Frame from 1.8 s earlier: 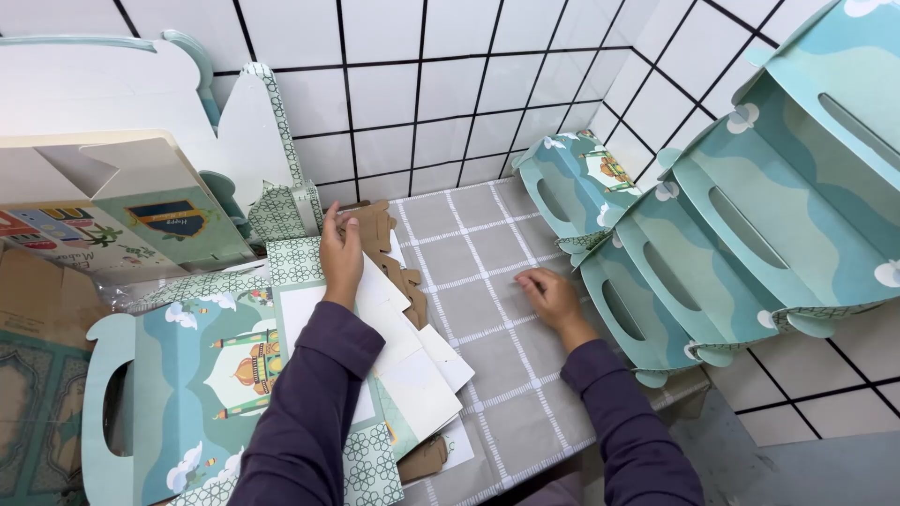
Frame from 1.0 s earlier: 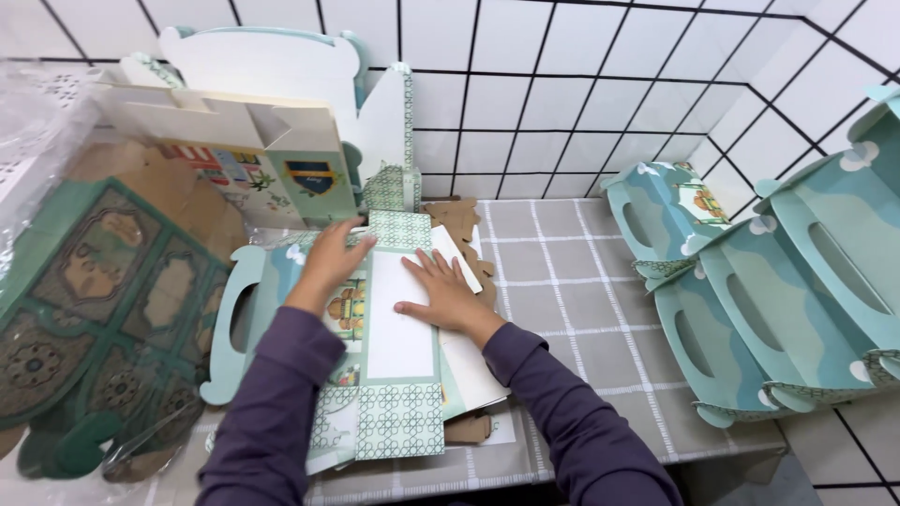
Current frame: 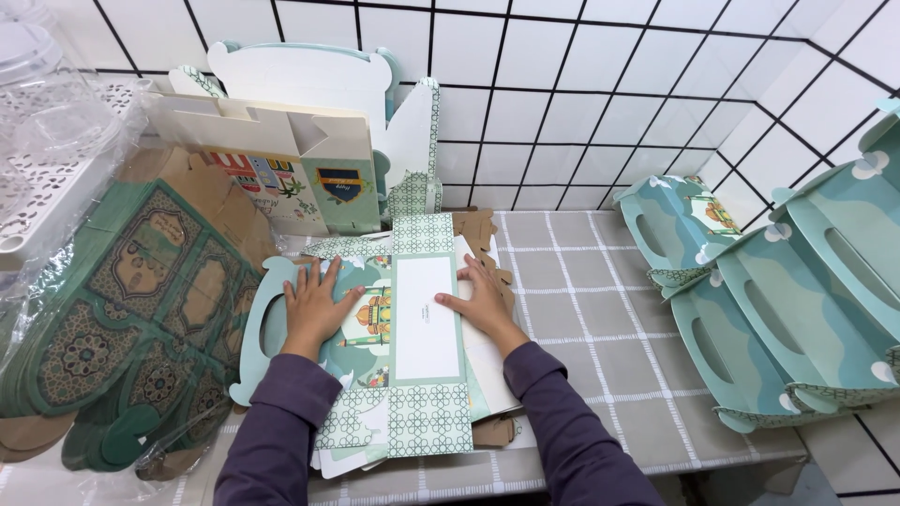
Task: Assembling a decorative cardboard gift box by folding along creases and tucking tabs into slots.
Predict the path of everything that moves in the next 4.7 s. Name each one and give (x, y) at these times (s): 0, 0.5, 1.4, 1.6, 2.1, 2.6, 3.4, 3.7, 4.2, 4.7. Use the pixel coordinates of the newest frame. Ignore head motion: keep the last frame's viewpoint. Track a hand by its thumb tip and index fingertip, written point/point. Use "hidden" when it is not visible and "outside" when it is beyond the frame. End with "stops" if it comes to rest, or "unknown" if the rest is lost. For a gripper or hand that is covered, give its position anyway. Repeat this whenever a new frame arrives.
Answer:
teal cardboard gift box with handles: (371, 326) (371, 326) (404, 311) (413, 310) (419, 309) (421, 309) (433, 291) (442, 296) (500, 299) (562, 305)
left hand: (364, 287)/(338, 258) (361, 286)/(337, 257) (347, 283)/(313, 254) (350, 283)/(311, 253) (334, 269)/(311, 257) (331, 276)/(331, 281) (328, 294)/(384, 231) (388, 304)/(406, 242) (468, 335)/(448, 271) (457, 304)/(439, 265)
right hand: (434, 296)/(453, 281) (439, 291)/(454, 294) (482, 270)/(490, 270) (489, 270)/(496, 271) (496, 274)/(504, 252) (478, 279)/(488, 258) (499, 270)/(495, 244) (479, 456)/(475, 326) (582, 351)/(581, 320) (673, 362)/(701, 347)

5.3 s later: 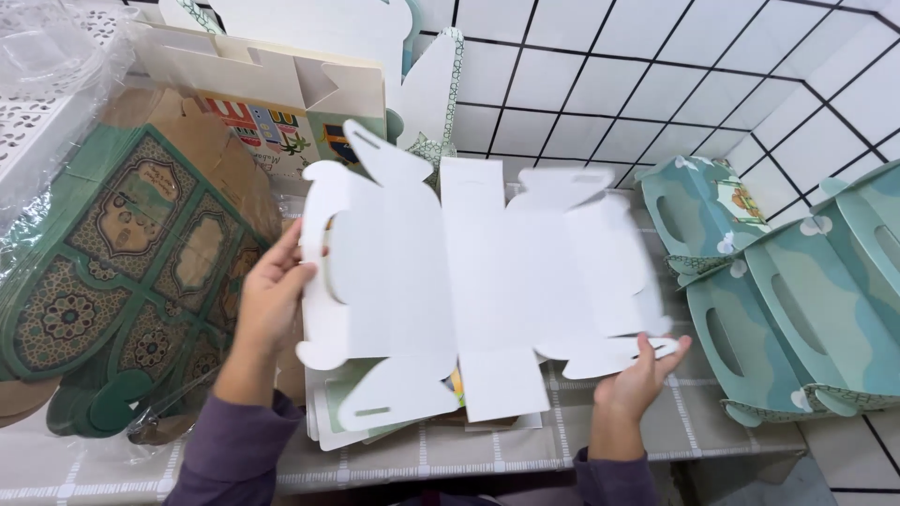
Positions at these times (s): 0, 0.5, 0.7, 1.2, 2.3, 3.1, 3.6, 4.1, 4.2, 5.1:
teal cardboard gift box with handles: (481, 278) (462, 293) (470, 298) (454, 298) (463, 298) (464, 299) stops
left hand: (313, 271)/(300, 224) (270, 286)/(269, 252) (300, 263)/(283, 228) (431, 211)/(410, 182) (418, 216)/(395, 200) (399, 200)/(380, 180) (400, 194)/(382, 202) (428, 209)/(415, 202) (438, 215)/(425, 204) (447, 224)/(450, 197)
right hand: (646, 340)/(688, 341) (679, 316)/(682, 295) (604, 256)/(589, 232) (428, 218)/(438, 202) (512, 211)/(514, 208) (513, 212)/(518, 204) (525, 211)/(520, 209) (496, 211)/(496, 206) (509, 207)/(501, 205) (540, 209)/(537, 195)

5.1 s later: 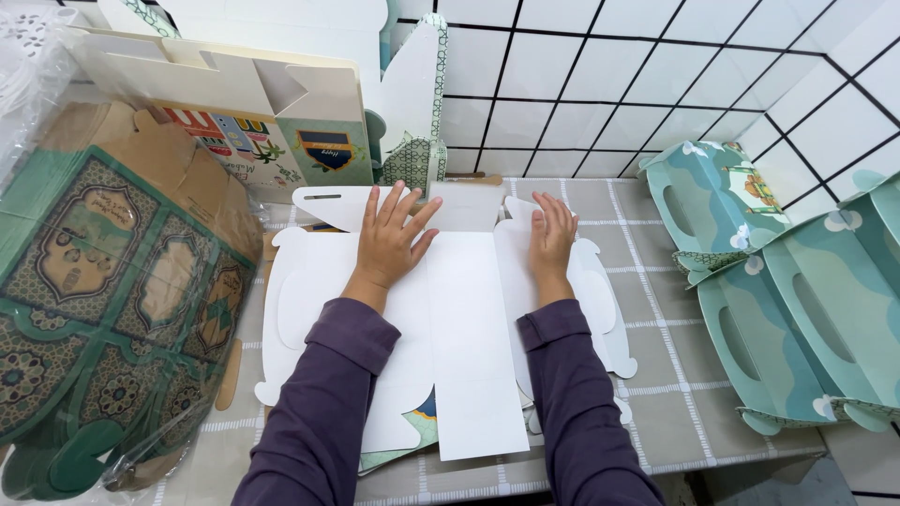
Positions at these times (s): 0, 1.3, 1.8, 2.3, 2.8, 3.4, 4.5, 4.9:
left hand: (438, 230)/(439, 201) (376, 202)/(361, 221) (383, 202)/(365, 181) (384, 201)/(366, 192) (382, 200)/(364, 201) (417, 233)/(399, 189) (387, 355)/(412, 299) (439, 443)/(477, 374)
right hand: (538, 208)/(534, 193) (580, 224)/(555, 219) (501, 219)/(522, 188) (500, 220)/(492, 214) (524, 218)/(496, 228) (464, 241)/(489, 199) (471, 234)/(487, 211) (472, 232)/(489, 212)

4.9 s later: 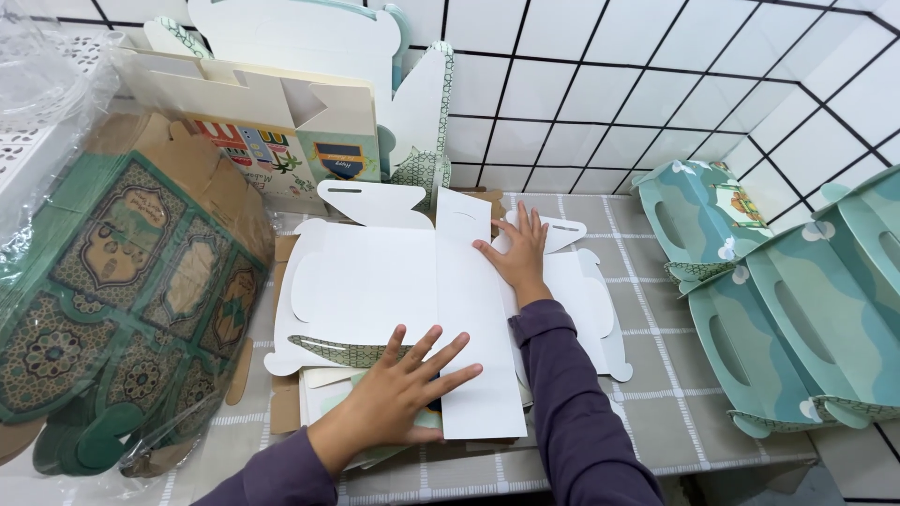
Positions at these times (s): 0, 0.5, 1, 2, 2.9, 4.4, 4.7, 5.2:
teal cardboard gift box with handles: (467, 301) (465, 290) (462, 281) (455, 283) (460, 260) (468, 244) (475, 239) (495, 232)
left hand: (440, 439)/(478, 368) (442, 334)/(434, 336) (430, 322)/(420, 324) (354, 324)/(262, 304) (414, 314)/(322, 267) (432, 297)/(414, 251) (440, 298)/(461, 259) (430, 325)/(476, 293)
right hand: (474, 241)/(490, 223) (499, 251)/(501, 247) (559, 404)/(550, 351) (559, 347)/(625, 321) (530, 313)/(589, 298) (494, 307)/(509, 283) (489, 313)/(504, 285) (489, 315)/(502, 290)

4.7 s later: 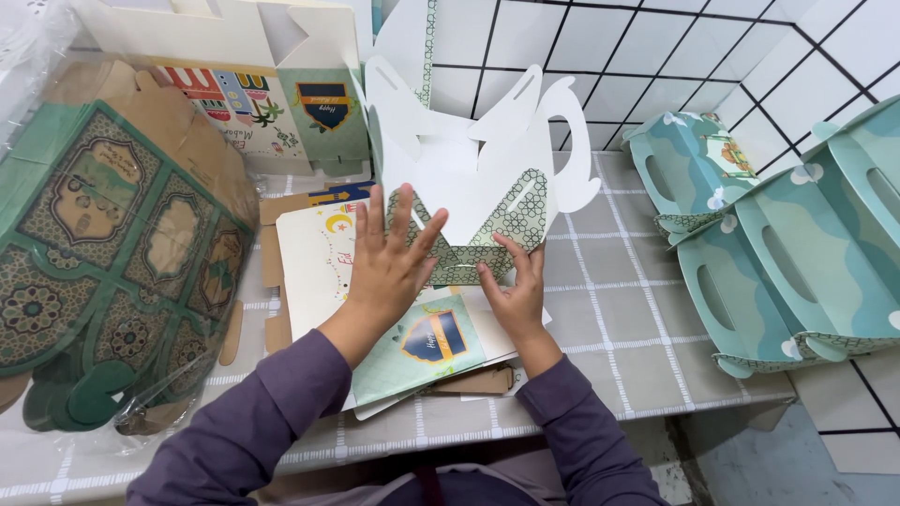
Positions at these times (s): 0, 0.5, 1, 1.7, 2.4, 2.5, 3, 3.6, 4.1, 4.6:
teal cardboard gift box with handles: (464, 194) (485, 186) (489, 193) (492, 201) (488, 188) (484, 188) (476, 181) (470, 186) (491, 183) (515, 183)
left hand: (430, 255)/(450, 212) (421, 282)/(466, 247) (437, 275)/(477, 248) (444, 253)/(447, 253) (439, 266)/(477, 251) (431, 267)/(454, 247) (438, 263)/(412, 212) (441, 266)/(423, 222) (462, 300)/(465, 258) (461, 291)/(458, 239)
right hand: (480, 269)/(494, 241) (480, 272)/(493, 246) (511, 263)/(555, 230) (569, 264)/(595, 257) (489, 260)/(559, 231) (481, 256)/(544, 216) (471, 263)/(522, 224) (468, 265)/(504, 221) (452, 279)/(571, 230) (482, 251)/(592, 224)

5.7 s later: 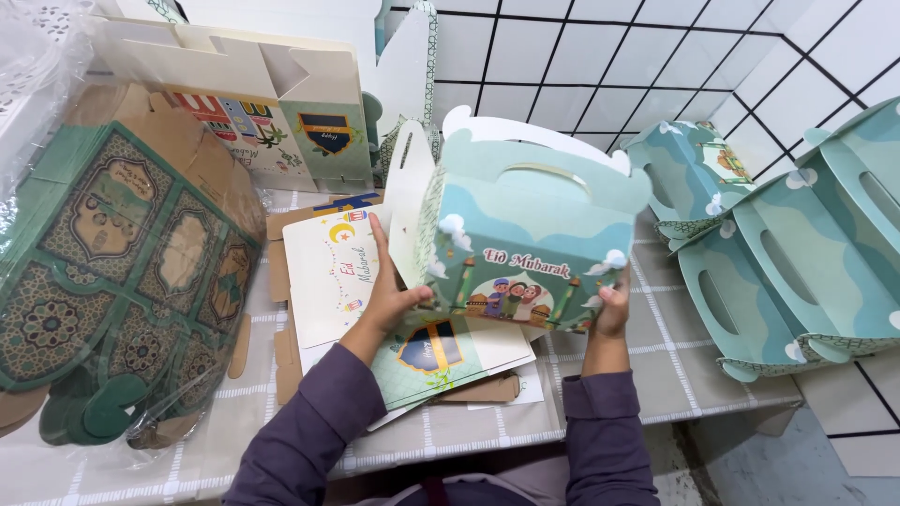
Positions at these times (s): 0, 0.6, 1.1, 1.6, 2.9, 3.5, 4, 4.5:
teal cardboard gift box with handles: (523, 232) (501, 225) (493, 222) (500, 219) (486, 226) (478, 229) stops
left hand: (444, 291)/(371, 212) (460, 333)/(378, 245) (437, 306)/(379, 251) (390, 289)/(389, 233) (373, 248)/(389, 245) (420, 308)/(384, 233) (426, 311)/(383, 225) (383, 267)/(362, 215)
right hand: (597, 295)/(613, 245) (564, 241)/(607, 212) (529, 241)/(572, 201) (596, 245)/(598, 214) (501, 220)/(511, 200) (505, 229)/(516, 230) stops

